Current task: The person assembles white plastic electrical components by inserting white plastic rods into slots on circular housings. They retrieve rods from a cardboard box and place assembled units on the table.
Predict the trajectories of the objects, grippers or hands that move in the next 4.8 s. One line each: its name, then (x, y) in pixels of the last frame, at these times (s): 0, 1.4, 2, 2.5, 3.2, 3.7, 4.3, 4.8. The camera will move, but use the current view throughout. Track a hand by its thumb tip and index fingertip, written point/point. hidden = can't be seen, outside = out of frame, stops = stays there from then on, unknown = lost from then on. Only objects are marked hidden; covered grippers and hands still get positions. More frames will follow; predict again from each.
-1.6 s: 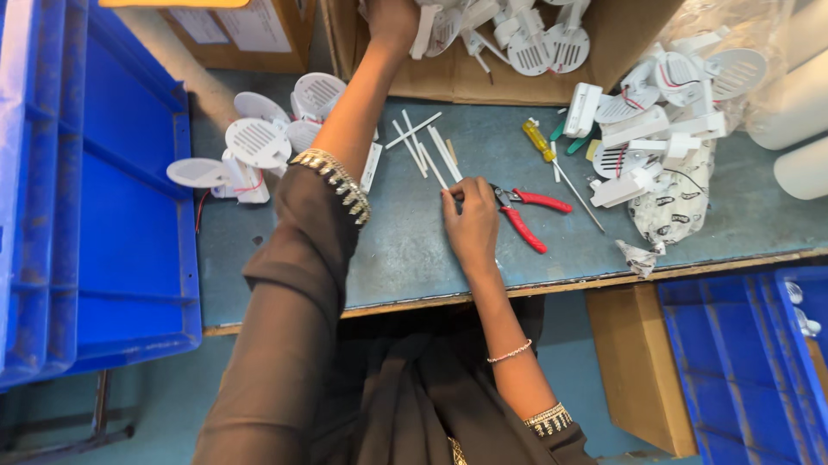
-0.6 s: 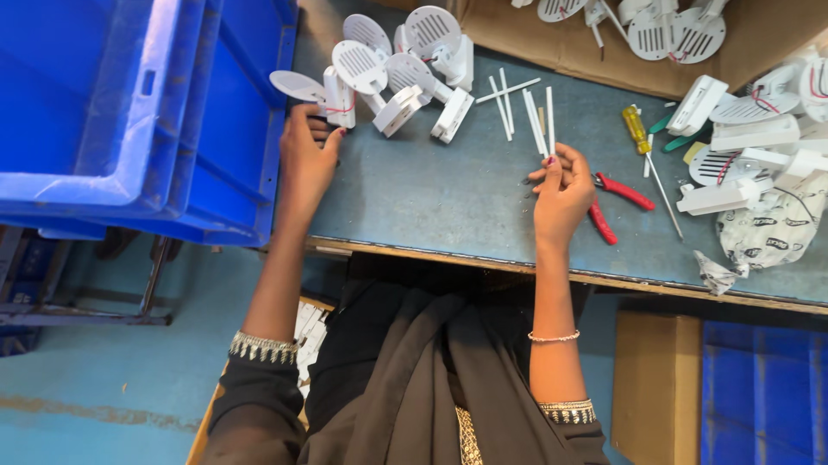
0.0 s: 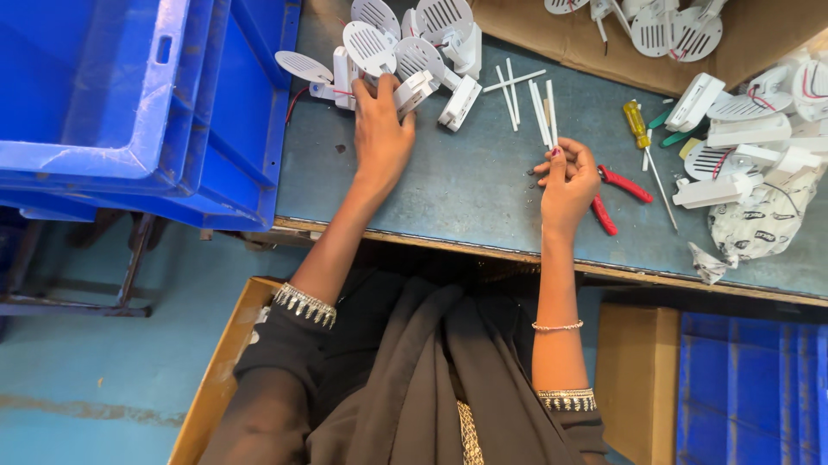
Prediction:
white slotted circular housing with wires: (386, 67) (524, 229) (547, 221) (545, 213) (531, 185) (544, 178) (545, 184) (543, 184)
thin white plastic rod: (551, 115) (576, 160) (515, 152) (530, 153) (569, 161) (656, 147) (637, 132) (622, 140)
left hand: (412, 113)/(394, 85) (510, 235)/(507, 207) (526, 243)/(541, 231) (528, 212)/(545, 171) (532, 164)/(548, 164) (552, 165)/(560, 172) (556, 169)/(561, 175) (553, 174)/(559, 174)
right hand: (558, 149)/(554, 142) (572, 198)/(551, 210) (547, 206)/(530, 208) (532, 213)/(507, 215) (563, 207)/(554, 199) (628, 164)/(623, 158) (604, 148)/(597, 141) (588, 159)/(584, 154)

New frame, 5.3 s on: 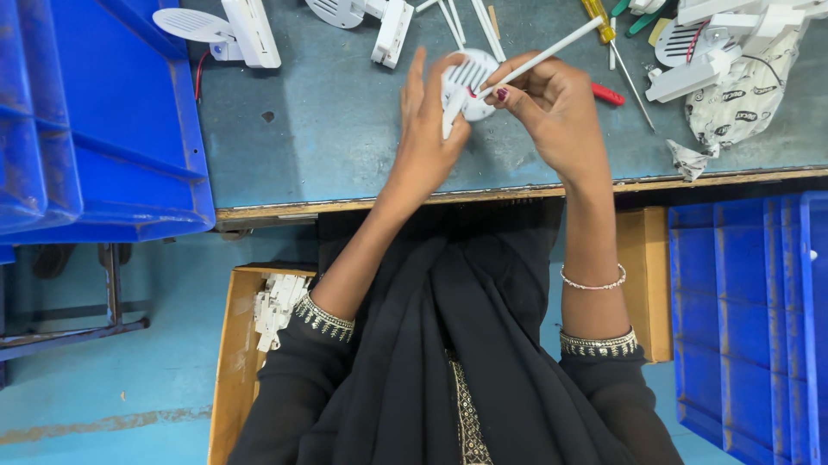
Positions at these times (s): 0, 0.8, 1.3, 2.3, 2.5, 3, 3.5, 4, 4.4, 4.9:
white slotted circular housing with wires: (464, 90) (463, 118) (460, 124) (431, 143) (447, 141) (438, 145) (450, 159) stops
thin white plastic rod: (541, 57) (544, 56) (531, 65) (496, 107) (493, 101) (492, 98) (478, 131) (496, 128) (475, 151) (475, 149)
left hand: (462, 118)/(456, 65) (456, 163)/(462, 118) (455, 170)/(463, 128) (435, 184)/(437, 148) (445, 185)/(447, 146) (459, 176)/(406, 110) (474, 181)/(424, 107) (468, 180)/(436, 103) stops
right hand: (498, 91)/(493, 80) (509, 81)/(513, 74) (492, 103)/(487, 98) (450, 145)/(447, 139) (452, 147)/(457, 146) (445, 143)/(448, 151) (449, 172)/(464, 169) (468, 152)/(474, 151) (465, 174)/(456, 155) (463, 174)/(460, 151)

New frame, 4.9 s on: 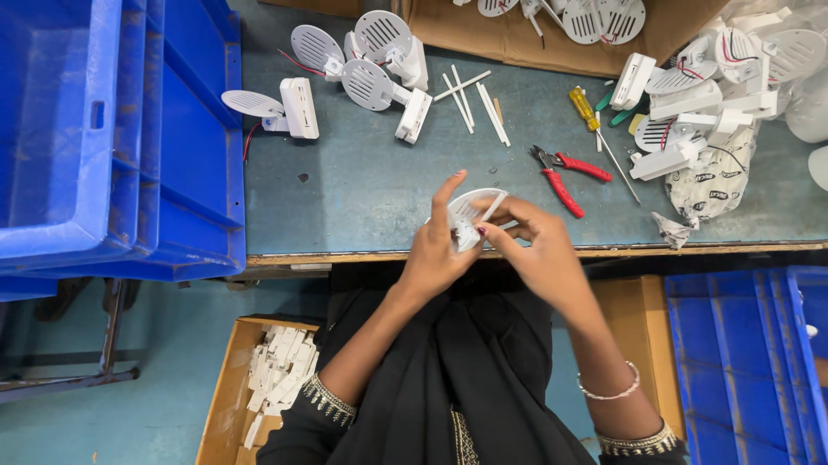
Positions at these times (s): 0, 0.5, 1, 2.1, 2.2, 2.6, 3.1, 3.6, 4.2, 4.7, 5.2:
white slotted circular housing with wires: (471, 217) (475, 221) (474, 213) (476, 206) (475, 206) (479, 207) (476, 199) outside outside stops
thin white plastic rod: (493, 208) (509, 210) (511, 208) (502, 201) (501, 203) (500, 201) (486, 203) outside hidden hidden hidden
left hand: (485, 235)/(458, 172) (485, 242)/(466, 180) (481, 235)/(459, 171) (481, 230)/(460, 166) (481, 229)/(460, 165) (481, 234)/(464, 167) (481, 225)/(465, 161) outside (670, 306)/(752, 266) (624, 463)/(672, 427) (436, 459)/(461, 415)
right hand: (482, 228)/(480, 210) (488, 214)/(497, 220) (491, 216)/(493, 213) (475, 219)/(484, 221) (473, 216)/(484, 213) (483, 216)/(486, 220) (477, 213)/(483, 216) (524, 164)/(512, 181) (527, 161)/(514, 176) (516, 141)/(524, 143) (505, 133)/(513, 131)

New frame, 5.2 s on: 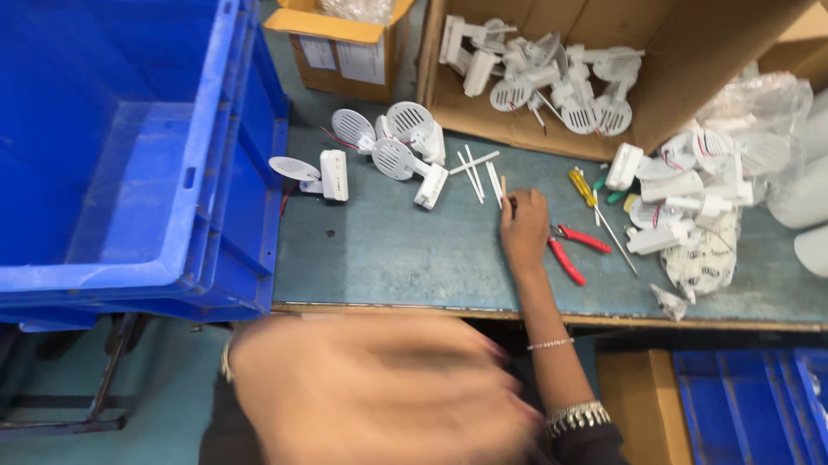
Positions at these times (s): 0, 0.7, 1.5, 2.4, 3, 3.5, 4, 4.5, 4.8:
white slotted circular housing with wires: (314, 174) (326, 159) (327, 172) (441, 217) (441, 249) (438, 245) (438, 244) (435, 248) (446, 248)
thin white plastic rod: (494, 181) (488, 181) (483, 180) (526, 233) (574, 246) (568, 238) (560, 231) (538, 249) (519, 252)
left hand: (445, 423)/(464, 388) (354, 181)/(321, 166) (322, 198)/(309, 183) (453, 237)/(458, 229) (495, 258)/(502, 253) (497, 257)/(500, 256) (495, 257)/(498, 261) (486, 261)/(500, 233) (473, 252)/(486, 227)
right hand: (503, 199)/(510, 198) (493, 202)/(503, 201) (494, 204)/(499, 205) (508, 253)/(505, 241) (545, 248)/(544, 245) (533, 239)/(539, 236) (528, 240)/(531, 233) (504, 261)/(499, 253) (493, 260)/(489, 253)

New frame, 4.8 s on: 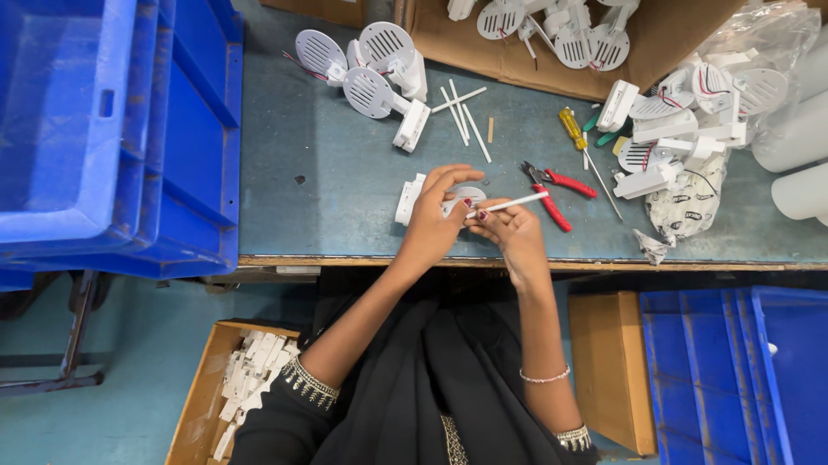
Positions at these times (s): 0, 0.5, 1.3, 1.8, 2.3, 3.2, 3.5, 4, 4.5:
white slotted circular housing with wires: (435, 200) (455, 205) (440, 213) (437, 210) (440, 212) stops
thin white plastic rod: (511, 203) (511, 209) (474, 212) (470, 210) (469, 216) (461, 217) (467, 213) (466, 212) (460, 225)
left hand: (464, 205)/(480, 177) (470, 191)/(468, 194) (438, 201)/(446, 195) (434, 198)/(441, 195) (433, 200)/(441, 198) (434, 199)/(442, 195) (433, 197)/(441, 194) (437, 199)/(442, 195) (439, 202)/(444, 196)
right hand: (484, 212)/(480, 205) (485, 214)/(480, 211) (459, 225)/(454, 217) (451, 221)/(450, 208) (446, 215)/(443, 215) (457, 228)/(449, 215) (442, 223)/(442, 224) (453, 216)/(452, 215) (466, 221)/(463, 216)

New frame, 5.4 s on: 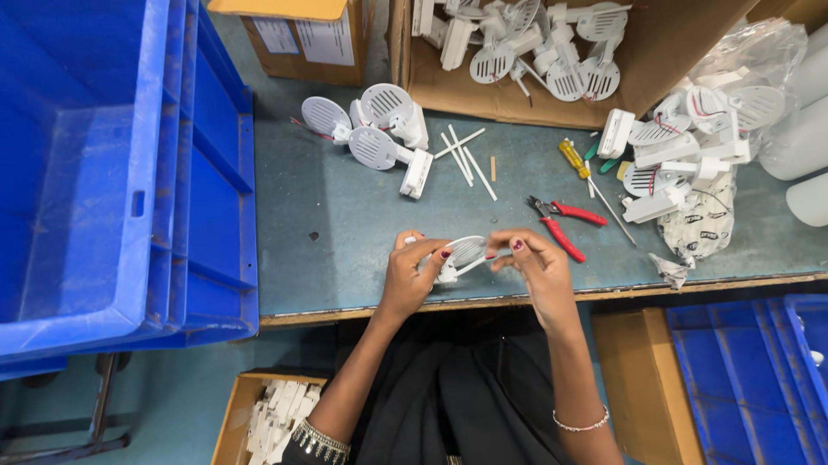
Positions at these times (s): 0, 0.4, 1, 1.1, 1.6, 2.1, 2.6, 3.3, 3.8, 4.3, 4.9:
white slotted circular housing with wires: (454, 258) (447, 251) (499, 13) stops
white slotted circular housing with wires: (392, 155) (392, 155) (392, 155) (392, 155) (392, 155) (389, 166) (386, 227) (378, 244) (412, 279) (441, 269) (441, 248)
thin white plastic rod: (459, 143) (459, 143) (459, 143) (459, 143) (459, 143) (459, 143) (459, 143) (437, 165) (456, 221) (479, 218) (501, 205)
left hand: (448, 251)/(451, 245) (412, 229)/(430, 231) (418, 224)/(432, 231) (421, 225)/(434, 233) (394, 174)/(359, 161) (391, 149)/(345, 124) (383, 210)/(368, 165) (382, 210)/(384, 177) (419, 238)/(442, 219) (440, 234)/(441, 215) (453, 228)/(461, 214)
right hand: (509, 247)/(493, 239) (483, 236)/(479, 236) (540, 62)/(524, 71) (506, 118)/(499, 125) (466, 180)/(473, 175) (469, 192)/(476, 186) (482, 181)/(475, 163) (438, 191)/(431, 182) (431, 240)/(425, 240) (448, 223)/(447, 225) (461, 212)/(463, 216)

